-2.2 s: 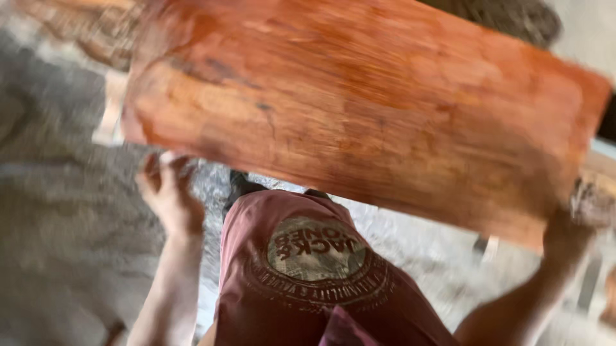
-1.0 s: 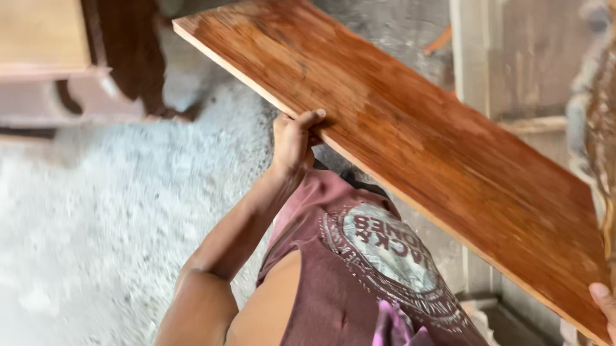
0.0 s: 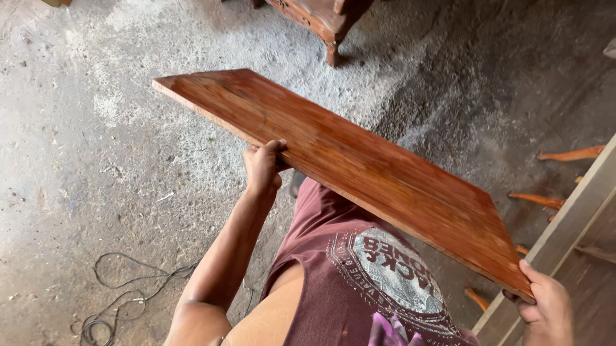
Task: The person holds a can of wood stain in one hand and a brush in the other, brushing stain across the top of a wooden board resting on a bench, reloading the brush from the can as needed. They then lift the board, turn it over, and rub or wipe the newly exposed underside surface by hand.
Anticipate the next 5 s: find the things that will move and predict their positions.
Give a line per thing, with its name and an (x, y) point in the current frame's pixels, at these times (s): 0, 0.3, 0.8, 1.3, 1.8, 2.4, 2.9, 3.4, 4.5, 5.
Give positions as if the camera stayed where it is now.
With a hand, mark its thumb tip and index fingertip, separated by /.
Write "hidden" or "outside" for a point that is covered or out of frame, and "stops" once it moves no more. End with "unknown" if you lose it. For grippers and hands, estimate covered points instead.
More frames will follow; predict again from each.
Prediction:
reddish stained wooden board: (351, 168) (341, 166) (310, 115) (294, 107) (289, 110) (242, 51) (204, 2) outside stops
left hand: (280, 140)/(281, 141) (240, 123)/(242, 127) (171, 34)/(173, 38) outside outside outside outside outside (74, 187)/(94, 195) (201, 216)/(198, 216)
right hand: (523, 261)/(513, 270) (502, 230)/(493, 236) (397, 134)/(395, 140) (336, 63)/(336, 75) (250, 30)/(245, 48) outside outside outside (70, 176)/(79, 204) (132, 281)/(123, 274)

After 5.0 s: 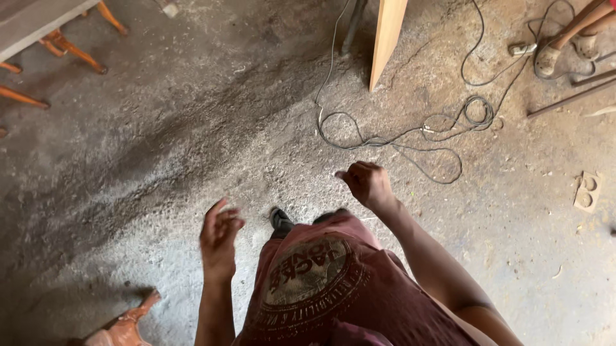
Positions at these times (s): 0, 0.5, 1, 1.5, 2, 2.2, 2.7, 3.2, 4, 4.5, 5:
pale unstained wooden board: (389, 34) (389, 34) (384, 13) (436, 40) (442, 46) (453, 38) (455, 65) (383, 59) (140, 58) (8, 32) outside
left hand: (230, 218)/(232, 218) (271, 111)/(267, 91) (299, 34)/(291, 25) (274, 17)/(268, 10) (293, 33)/(285, 27) (296, 46)/(290, 42) (301, 93)/(303, 100) (266, 128)/(287, 130) (63, 117)/(55, 113) outside outside
right hand: (340, 173)/(352, 182) (367, 36)/(370, 39) outside outside outside/(479, 1) (471, 5)/(483, 6) outside (449, 31)/(456, 31) outside outside outside

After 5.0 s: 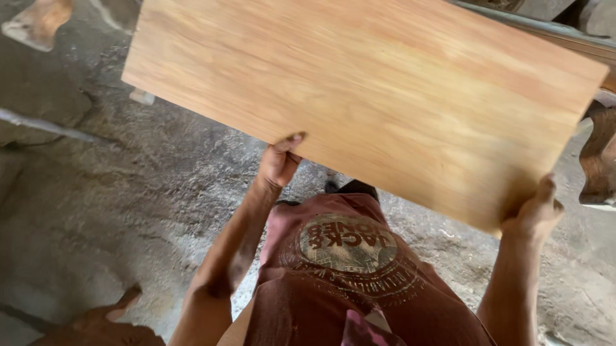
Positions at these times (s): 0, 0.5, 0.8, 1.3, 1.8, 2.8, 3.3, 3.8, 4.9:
pale unstained wooden board: (361, 96) (343, 47) (353, 47) (330, 20) stops
left hand: (298, 134)/(301, 125) (292, 77)/(301, 76) (283, 77)/(294, 79) (216, 138)/(205, 129) (100, 302)/(122, 293) outside (10, 216)/(17, 204) (117, 148)/(126, 147) outside
right hand: (554, 177)/(533, 183) (511, 100)/(520, 103) (526, 79)/(540, 73) (233, 122)/(212, 84) (136, 188)/(118, 187) outside (5, 208)/outside (93, 145)/(89, 121) (220, 14)/(222, 15)

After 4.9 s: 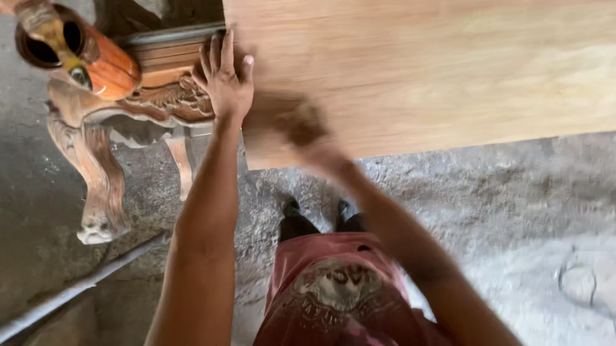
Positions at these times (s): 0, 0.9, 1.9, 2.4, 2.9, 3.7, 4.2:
folded piece of sandpaper: (303, 117) (377, 32) outside (428, 12) (427, 85) (365, 115) (420, 127)
left hand: (257, 38)/(226, 1) (247, 54)/(215, 29) (239, 53)/(213, 32) (251, 46)/(211, 23) (269, 54)/(222, 31) (276, 64)/(221, 31) (275, 65)/(222, 34)
right hand: (297, 122)/(295, 118) (352, 30)/(351, 17) outside (397, 12)/outside (400, 95)/(405, 67) (359, 115)/(364, 91) (406, 123)/(415, 98)

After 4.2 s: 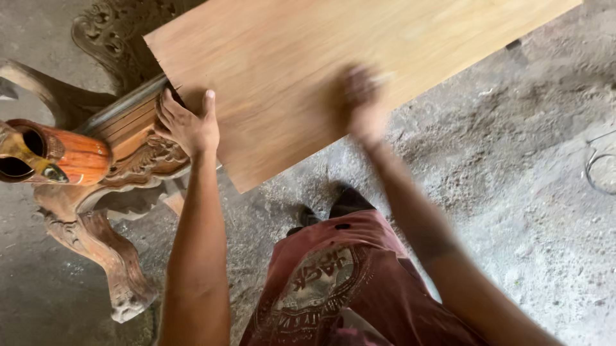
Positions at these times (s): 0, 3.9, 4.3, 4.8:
folded piece of sandpaper: (369, 81) outside outside outside
left hand: (215, 81)/(157, 74) (302, 48)/(280, 22) (300, 50)/(281, 21) (300, 45)/(288, 19)
right hand: (356, 83)/(352, 57) outside (404, 2)/outside (450, 1)/outside

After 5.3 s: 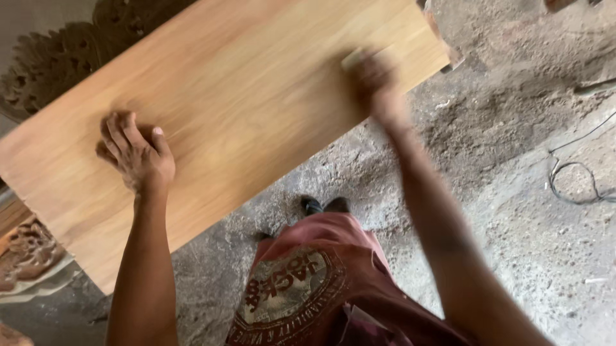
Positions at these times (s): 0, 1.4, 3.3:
folded piece of sandpaper: (361, 61) (248, 175) (198, 172)
left hand: (159, 123)/(128, 104) (174, 137)/(116, 120) (198, 181)/(196, 156)
right hand: (372, 69)/(354, 59) (262, 180)/(239, 168) (281, 29)/(261, 18)

